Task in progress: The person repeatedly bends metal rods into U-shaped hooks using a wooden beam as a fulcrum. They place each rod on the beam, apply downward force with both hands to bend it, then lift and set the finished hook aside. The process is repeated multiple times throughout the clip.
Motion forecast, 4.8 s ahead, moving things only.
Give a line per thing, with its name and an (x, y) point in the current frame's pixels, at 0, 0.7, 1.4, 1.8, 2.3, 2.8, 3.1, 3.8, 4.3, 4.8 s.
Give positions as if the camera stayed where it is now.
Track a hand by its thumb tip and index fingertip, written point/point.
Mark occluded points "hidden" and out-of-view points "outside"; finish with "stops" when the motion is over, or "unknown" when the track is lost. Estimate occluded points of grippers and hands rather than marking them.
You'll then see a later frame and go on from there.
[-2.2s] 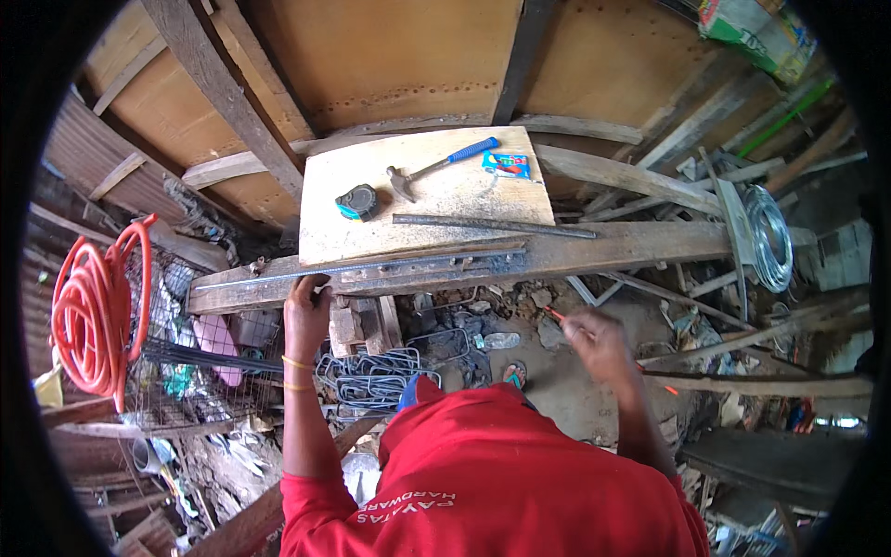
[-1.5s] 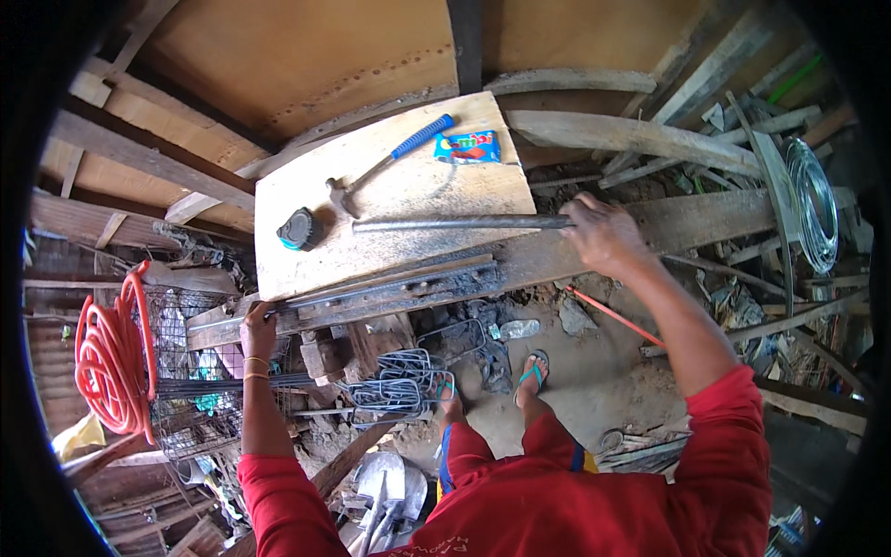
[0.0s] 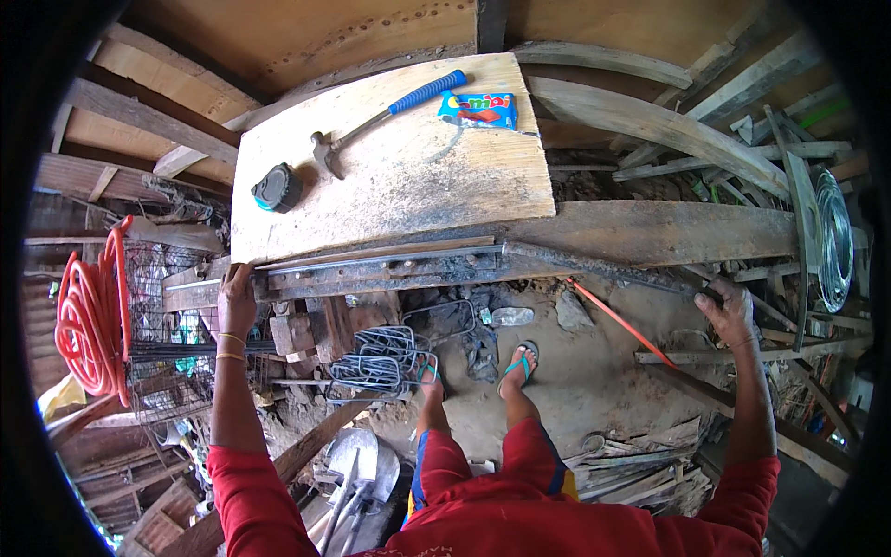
dark steel bending pipe: (615, 269) (605, 243) (607, 254) (608, 259) (538, 393) (550, 367) (543, 358) (472, 371) (548, 455) (540, 461)
steel rebar rod: (341, 263) (334, 267) (312, 270) (312, 270) (295, 279) (304, 269) (313, 269) (315, 246) (329, 221) (337, 212)
left hand: (245, 283)/(251, 266) (245, 284)/(247, 263) (320, 320)/(313, 301) (667, 287)/(677, 252) (575, 438)/(592, 426) (567, 438)/(565, 424) (605, 427)/(598, 444) (470, 454)/(470, 465) (262, 281)/(257, 261) (265, 263)/(260, 249)
right hand: (697, 298)/(710, 293) (692, 243)/(705, 240) (686, 269)/(704, 258) (692, 270)/(695, 246) (588, 466)/(614, 452) (579, 473)/(586, 469) (584, 474)/(592, 454) (435, 473)/(438, 485) (520, 532)/(531, 531) (499, 522)/(504, 523)

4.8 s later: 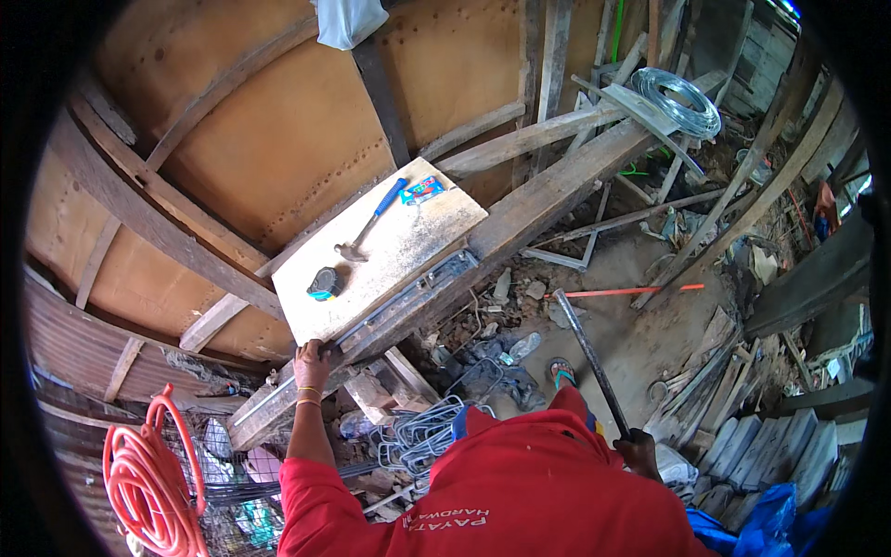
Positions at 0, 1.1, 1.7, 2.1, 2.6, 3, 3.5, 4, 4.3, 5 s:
dark steel bending pipe: (594, 365) (581, 325) (552, 320) (570, 292) (580, 283) (574, 291) (543, 297) (539, 256) (503, 206) (533, 216)
steel rebar rod: (355, 329) (310, 336) (237, 360) (279, 397) (295, 425) (334, 409) (446, 338) (440, 314) (416, 284) (436, 293)
left hand: (327, 354)/(320, 344) (293, 336)/(284, 331) (136, 327)/(141, 308) (159, 395)/(163, 377) (182, 445)/(183, 431) (229, 405)/(234, 393) (376, 397)/(359, 400) (394, 358)/(396, 358) (359, 343)/(363, 350) (366, 341)/(360, 344)
right hand: (614, 450)/(619, 447) (612, 394)/(620, 397) (617, 322)/(636, 321) (627, 283)/(642, 282) (639, 262)/(647, 263) (632, 261)/(641, 259) (609, 269)/(618, 264) (600, 223)/(613, 212) (543, 178)/(553, 165) (574, 184)/(577, 174)

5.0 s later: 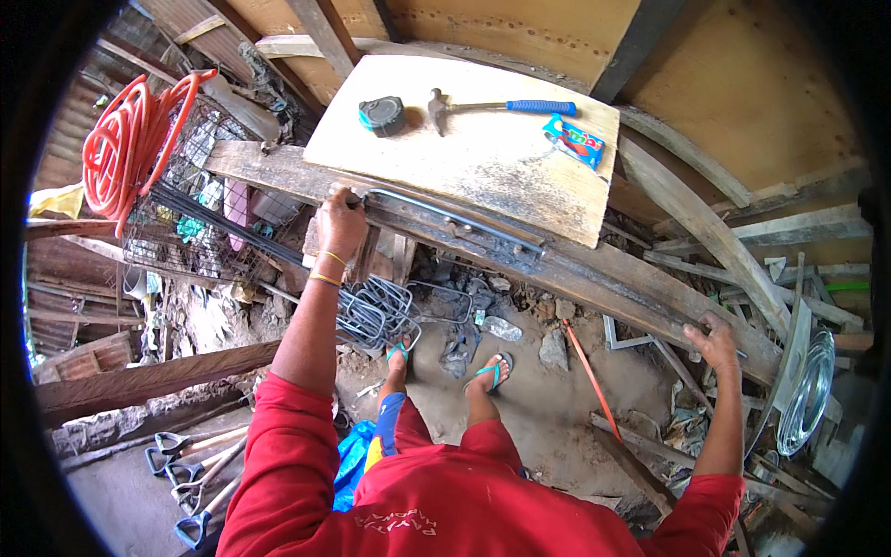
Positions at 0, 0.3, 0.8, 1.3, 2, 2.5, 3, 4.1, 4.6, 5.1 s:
dark steel bending pipe: (629, 292) (618, 287) (621, 290) (625, 290) (622, 291) (559, 356) (554, 352) (479, 344) (461, 386) (478, 369)
steel rebar rod: (480, 227) (479, 225) (476, 224) (472, 219) (484, 203) (497, 224) (498, 227) (516, 225) (512, 227) (515, 232)
left hand: (359, 203)/(355, 199) (357, 205)/(353, 202) (360, 205)/(354, 202) (563, 321)/(579, 294) (637, 346)/(655, 327) (556, 414)/(579, 404) (575, 416)/(579, 426) (433, 418)/(415, 420) (398, 395)/(408, 376) (401, 343)/(397, 329)
right hand: (687, 331)/(701, 325) (683, 329)/(697, 320) (682, 333)/(694, 319) (701, 329)/(707, 332) (703, 350)/(706, 350) (566, 461)/(576, 462) (563, 468)/(573, 465) (378, 438)/(382, 440) (387, 469)/(386, 481) (418, 465)/(414, 469)

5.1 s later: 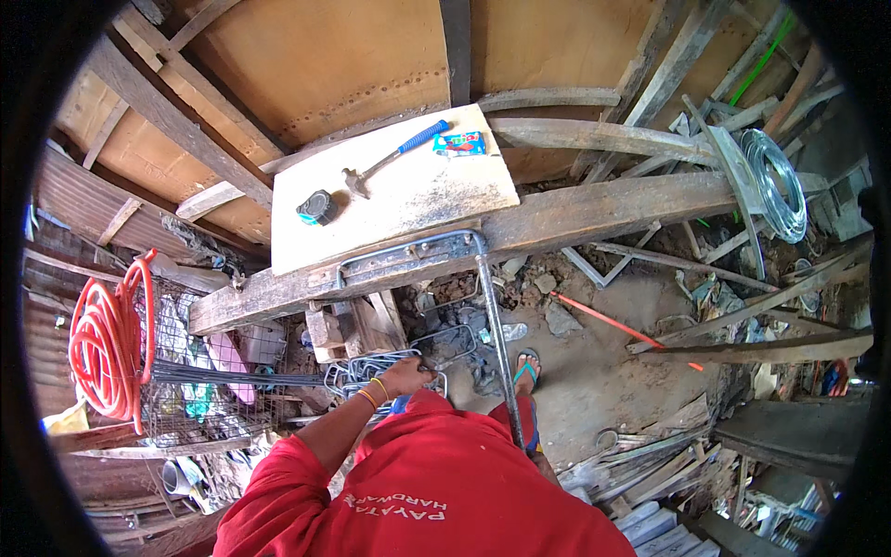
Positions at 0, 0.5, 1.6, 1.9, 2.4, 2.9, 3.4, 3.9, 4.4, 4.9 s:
dark steel bending pipe: (500, 348) (511, 349) (482, 301) (535, 228) (576, 197) (563, 218) (561, 221) (562, 221) stops
steel rebar rod: (459, 233) (456, 237) (367, 194) (371, 203) (409, 260) stops
left hand: (431, 375)/(422, 369) (434, 357)/(428, 350) (325, 260)/(327, 256) (341, 311)/(355, 328) (428, 349)/(445, 362) (425, 345)/(435, 356) (423, 345)/(429, 358) (421, 344)/(429, 355) stops
right hand: (507, 453)/(506, 461) (516, 450)/(518, 456) (520, 446)/(545, 449) (636, 315)/(656, 306) (644, 189)/(652, 165) (629, 216)/(635, 196) (631, 212)/(637, 196) (633, 216)/(640, 202) (634, 224)/(644, 210) (634, 228)/(643, 213)

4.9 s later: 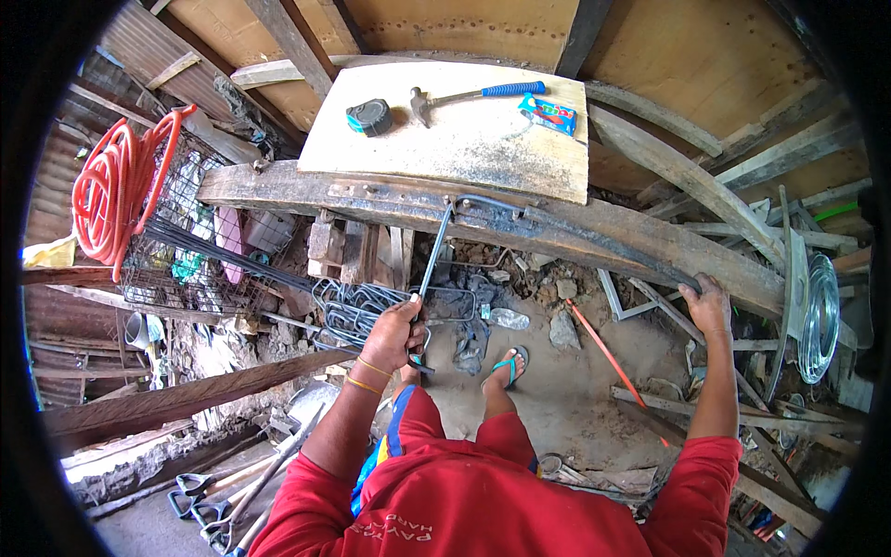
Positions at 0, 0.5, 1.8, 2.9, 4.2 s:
dark steel bending pipe: (621, 248) (618, 249) (577, 303) (546, 312) (496, 328)
left hand: (416, 296)/(420, 315) (416, 295)/(420, 318) (615, 371)/(624, 382) (558, 406)/(546, 416) (440, 286)/(438, 298)
right hand: (684, 287)/(699, 277) (683, 288)/(700, 277) (618, 403)/(626, 403) (520, 442)/(524, 442) (464, 422)/(448, 442)

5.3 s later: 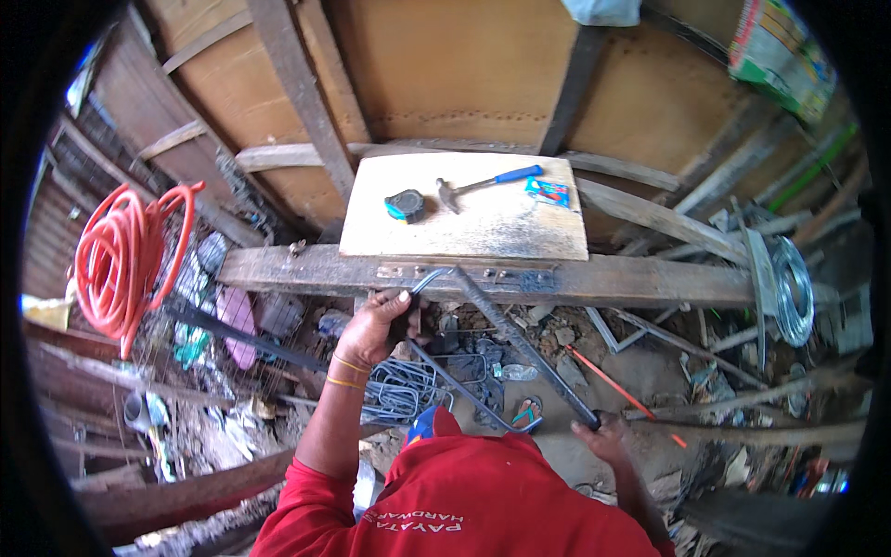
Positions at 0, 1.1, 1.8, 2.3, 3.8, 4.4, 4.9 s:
dark steel bending pipe: (526, 348) (615, 279) (615, 286) (622, 280) (609, 285) (607, 283) (603, 330)
steel rebar rod: (425, 285) (465, 287) (475, 290) (474, 294) (476, 294) stops
left hand: (405, 290)/(417, 305) (394, 288)/(399, 300) (394, 289)/(400, 298) (393, 289)/(403, 296) (389, 289)/(400, 296) (390, 285)/(396, 294) (396, 278)/(404, 286)
right hand: (574, 425)/(587, 428) (676, 292)/(685, 277) (668, 292)/(676, 279) (535, 302)/(530, 318) (675, 293)/(677, 281) (674, 273)/(679, 283) (659, 375)/(670, 379)

